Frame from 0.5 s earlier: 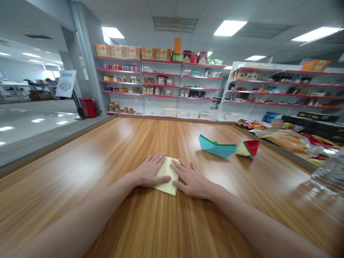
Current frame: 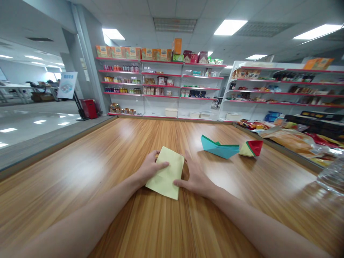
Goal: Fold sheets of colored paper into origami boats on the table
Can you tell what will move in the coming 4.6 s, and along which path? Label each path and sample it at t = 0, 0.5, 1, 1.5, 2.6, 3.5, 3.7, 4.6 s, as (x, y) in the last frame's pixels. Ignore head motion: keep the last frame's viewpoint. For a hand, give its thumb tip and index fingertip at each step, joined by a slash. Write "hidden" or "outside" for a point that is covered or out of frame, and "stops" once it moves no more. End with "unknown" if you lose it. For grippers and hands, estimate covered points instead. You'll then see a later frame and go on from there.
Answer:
yellow origami paper: (167, 172) (171, 177) (171, 177) (171, 179) (170, 178) (175, 175) (175, 174) (173, 158)
left hand: (171, 164)/(168, 157) (174, 165)/(176, 166) (170, 155)/(172, 166) (169, 155)/(173, 166) (168, 154)/(170, 163) (169, 155)/(170, 165) (169, 156)/(172, 165) (169, 157)/(169, 157)
right hand: (175, 182)/(183, 151) (179, 172)/(185, 148) (178, 173)/(183, 156) (178, 172)/(186, 158) (177, 176)/(170, 157) (175, 174)/(170, 163) (177, 171)/(172, 161) (181, 162)/(179, 169)

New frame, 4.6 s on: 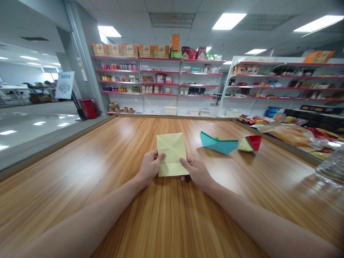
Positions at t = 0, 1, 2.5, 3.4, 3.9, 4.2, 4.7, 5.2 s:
yellow origami paper: (172, 155) (177, 152) (173, 163) (172, 162) (178, 157) (178, 157) (180, 154) (183, 152)
left hand: (168, 154)/(168, 153) (172, 156)/(175, 164) (169, 159)/(172, 156) (172, 161)/(173, 159) (174, 163)/(176, 157) (174, 166)/(177, 158) (175, 169)/(178, 161) (181, 167)/(181, 165)
right hand: (180, 158)/(178, 165) (187, 155)/(180, 159) (176, 175)/(166, 167) (186, 159)/(183, 160) (181, 166)/(177, 160) (182, 164)/(179, 160) (183, 164)/(183, 164) (183, 159)/(185, 161)

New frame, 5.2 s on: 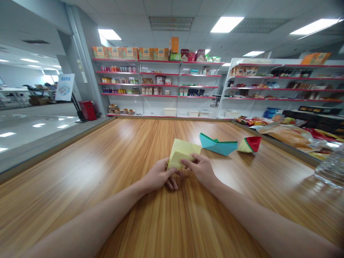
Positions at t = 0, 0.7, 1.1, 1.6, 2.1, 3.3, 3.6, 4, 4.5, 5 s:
yellow origami paper: (182, 153) (180, 151) (170, 157) (167, 165) (167, 173) (172, 174) (174, 171) (174, 173) (171, 178) (176, 172)
left hand: (181, 169)/(180, 166) (167, 155)/(166, 158) (157, 148)/(162, 151) (159, 148)/(168, 151) (167, 157)/(169, 153) (167, 154)/(177, 156) (169, 160)/(177, 157) (171, 161)/(179, 161) (172, 162)/(173, 164) (174, 174)/(175, 162)
right hand: (182, 160)/(185, 163) (186, 155)/(191, 153) (179, 167)/(181, 170) (189, 175)/(173, 169) (180, 176)/(168, 171) (176, 172)/(176, 165) (175, 170)/(176, 160) (175, 172)/(178, 159) (181, 174)/(174, 163) (182, 170)/(180, 160)

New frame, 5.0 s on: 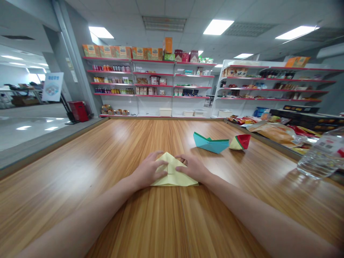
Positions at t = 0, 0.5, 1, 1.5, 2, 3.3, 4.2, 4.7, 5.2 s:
yellow origami paper: (170, 172) (167, 168) (166, 168) (159, 183) (164, 185) (165, 173) (176, 162) (174, 176) (170, 177)
left hand: (168, 173)/(169, 162) (171, 183)/(174, 166) (170, 178)/(172, 172) (168, 172)/(164, 175) (167, 173)/(171, 163) (163, 167)/(165, 159) (168, 158)/(168, 156) (171, 180)/(171, 163) (170, 189)/(170, 161)
right hand: (176, 169)/(174, 160) (172, 176)/(170, 178) (172, 176)/(171, 179) (174, 166)/(169, 167) (170, 173)/(166, 172) (180, 168)/(170, 162) (180, 153)/(183, 164) (179, 160)/(183, 170) (176, 166)/(172, 167)

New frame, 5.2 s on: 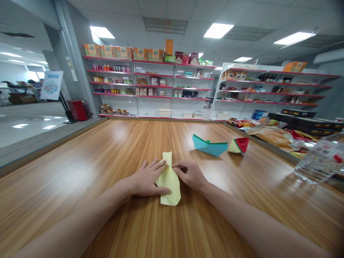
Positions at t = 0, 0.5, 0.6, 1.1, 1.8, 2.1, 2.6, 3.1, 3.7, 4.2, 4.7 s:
yellow origami paper: (169, 180) (164, 181) (164, 182) (160, 191) (160, 189) (158, 186) (159, 176) (162, 176) (167, 172) (164, 169) (169, 172)
left hand: (168, 192)/(169, 163) (163, 179)/(171, 169) (165, 181)/(172, 169) (159, 204)/(173, 174) (159, 194)/(171, 172) (161, 185)/(170, 169) (160, 174)/(163, 161) (164, 173)/(166, 160) (172, 170)/(173, 146) (157, 169)/(167, 153) (157, 173)/(165, 162)
right hand: (175, 169)/(171, 170) (169, 181)/(174, 189) (169, 185)/(174, 191) (171, 180)/(181, 188) (172, 176)/(179, 185) (168, 190)/(179, 198) (171, 173)/(172, 180) (169, 171)/(165, 170) (170, 172)/(166, 153) (173, 169)/(166, 155) (178, 175)/(174, 152)

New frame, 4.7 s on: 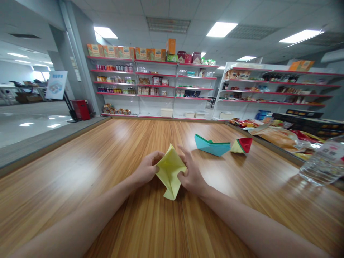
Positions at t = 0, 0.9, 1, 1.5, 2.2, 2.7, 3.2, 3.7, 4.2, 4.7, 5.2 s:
yellow origami paper: (171, 171) (175, 170) (175, 172) (170, 167) (171, 174) (172, 179) (174, 179) (171, 165) (167, 163) stops
left hand: (160, 172)/(168, 161) (168, 163)/(173, 152) (171, 166)/(174, 156) (170, 165)/(167, 152) (166, 164)/(169, 163) (168, 167)/(170, 167) (170, 171)/(174, 169) (157, 167)/(169, 158) (159, 170)/(171, 162) (161, 170)/(169, 166) (164, 170)/(168, 172)
right hand: (180, 174)/(176, 151) (181, 157)/(176, 162) (180, 157)/(176, 166) (177, 159)/(175, 167) (174, 164)/(171, 171) (174, 166)/(173, 168) (176, 162)/(174, 166) (182, 164)/(176, 158) (177, 167)/(173, 164) (170, 173)/(169, 173) (171, 172)/(168, 170)

